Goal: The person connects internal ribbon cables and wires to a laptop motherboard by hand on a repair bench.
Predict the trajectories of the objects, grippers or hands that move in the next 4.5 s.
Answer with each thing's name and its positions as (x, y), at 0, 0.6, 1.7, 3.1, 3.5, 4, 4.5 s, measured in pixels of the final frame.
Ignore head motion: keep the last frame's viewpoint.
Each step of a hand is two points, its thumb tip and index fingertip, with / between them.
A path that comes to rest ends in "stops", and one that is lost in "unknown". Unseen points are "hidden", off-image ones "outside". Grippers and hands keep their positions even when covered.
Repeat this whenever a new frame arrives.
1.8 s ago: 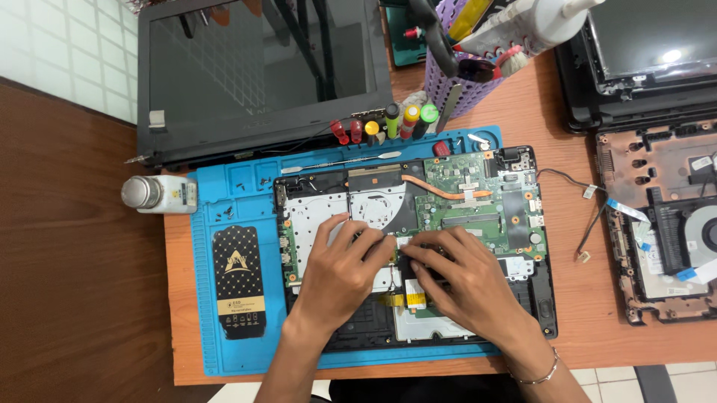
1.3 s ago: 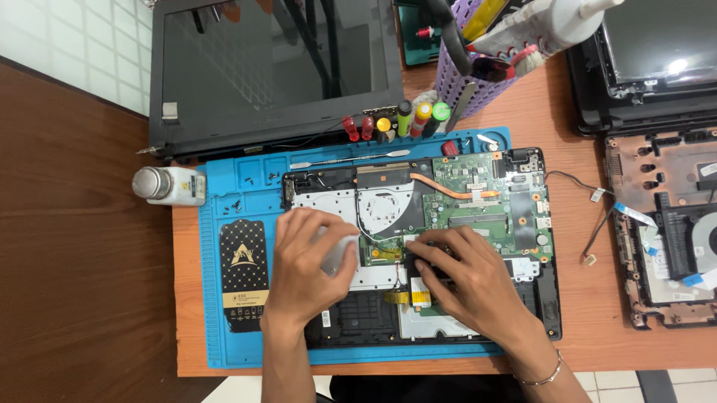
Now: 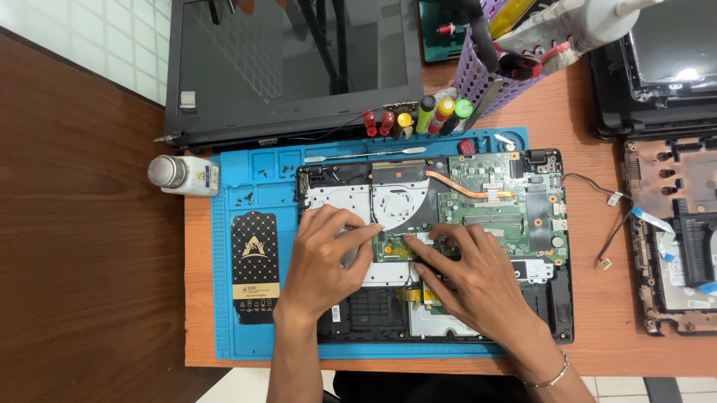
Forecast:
black and white antenna wires: (378, 227) (380, 225) (376, 204) (379, 213) (379, 216) (376, 216) (376, 226)
left hand: (365, 242)/(378, 232) (379, 243)/(384, 233) (403, 242)/(407, 232) (409, 251)/(416, 238) (410, 254)/(411, 251) (406, 260)/(406, 255) (360, 243)/(372, 231)
right hand: (417, 270)/(409, 236) (416, 273)/(407, 237) (432, 262)/(430, 240) (446, 258)/(435, 238) (469, 256)/(447, 237) (471, 253)/(449, 239) (418, 270)/(410, 239)

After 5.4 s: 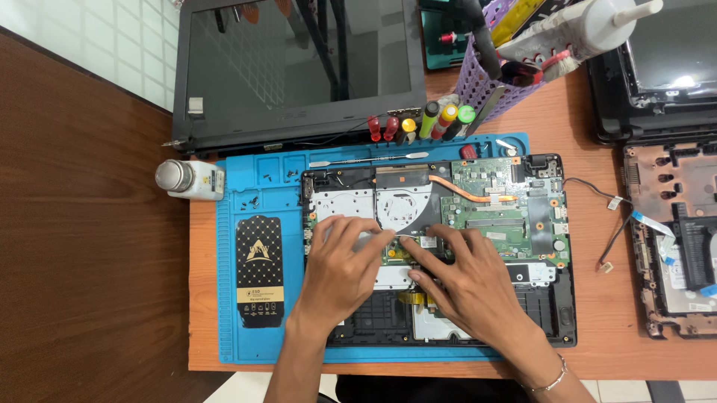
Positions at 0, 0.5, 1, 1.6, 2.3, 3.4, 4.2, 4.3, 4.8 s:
left hand: (379, 250)/(388, 232) (371, 247)/(380, 232) (374, 249)/(384, 232) (388, 255)/(389, 235) (390, 254)/(391, 236) (386, 251)/(387, 237) (423, 277)/(417, 265) (425, 277)/(420, 272) (429, 278)/(425, 271)
right hand: (411, 276)/(405, 240) (408, 282)/(399, 241) (405, 278)/(400, 237) (408, 276)/(406, 238) (410, 274)/(405, 237) (427, 266)/(422, 239) (448, 281)/(445, 255) (452, 284)/(448, 261) (453, 277)/(457, 262)

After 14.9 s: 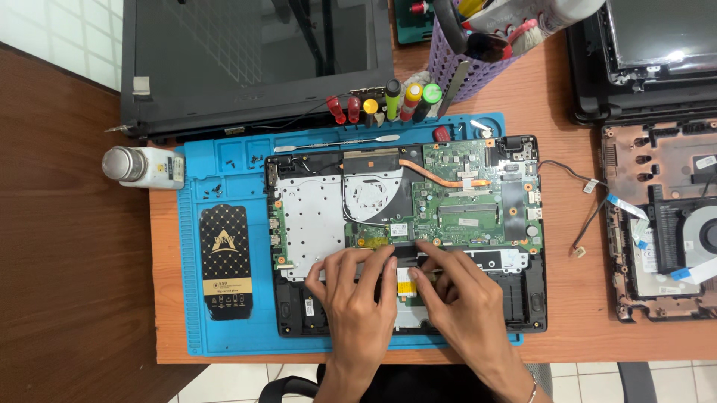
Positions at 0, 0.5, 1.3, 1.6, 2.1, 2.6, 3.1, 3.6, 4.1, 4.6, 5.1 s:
left hand: (394, 264)/(388, 249) (395, 261)/(390, 252) (395, 271)/(395, 258) (393, 271)/(396, 258) (393, 269)/(396, 259) (393, 267)/(395, 256) (386, 275)/(394, 256) (381, 272)/(390, 251) (400, 277)/(394, 257) (367, 280)/(375, 260) (387, 306)/(382, 282)
right hand: (414, 275)/(420, 243) (416, 274)/(418, 257) (415, 275)/(420, 251) (415, 275)/(420, 250) (414, 275)/(418, 247) (415, 275)/(418, 245) (413, 278)/(415, 248) (425, 278)/(423, 247) (455, 289)/(452, 258) (459, 294)/(459, 275) (447, 294)/(466, 277)

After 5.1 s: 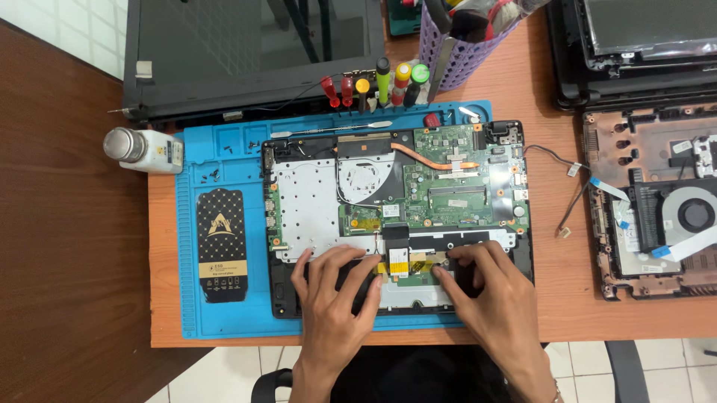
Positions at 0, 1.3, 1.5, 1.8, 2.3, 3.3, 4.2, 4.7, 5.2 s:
right hand: (438, 273)/(456, 256) (439, 262)/(455, 252) (440, 258)/(453, 249) (441, 252)/(450, 247) (445, 268)/(453, 253) (454, 259)/(458, 254) (452, 259)/(458, 255) (444, 280)/(456, 257) (446, 288)/(446, 267)

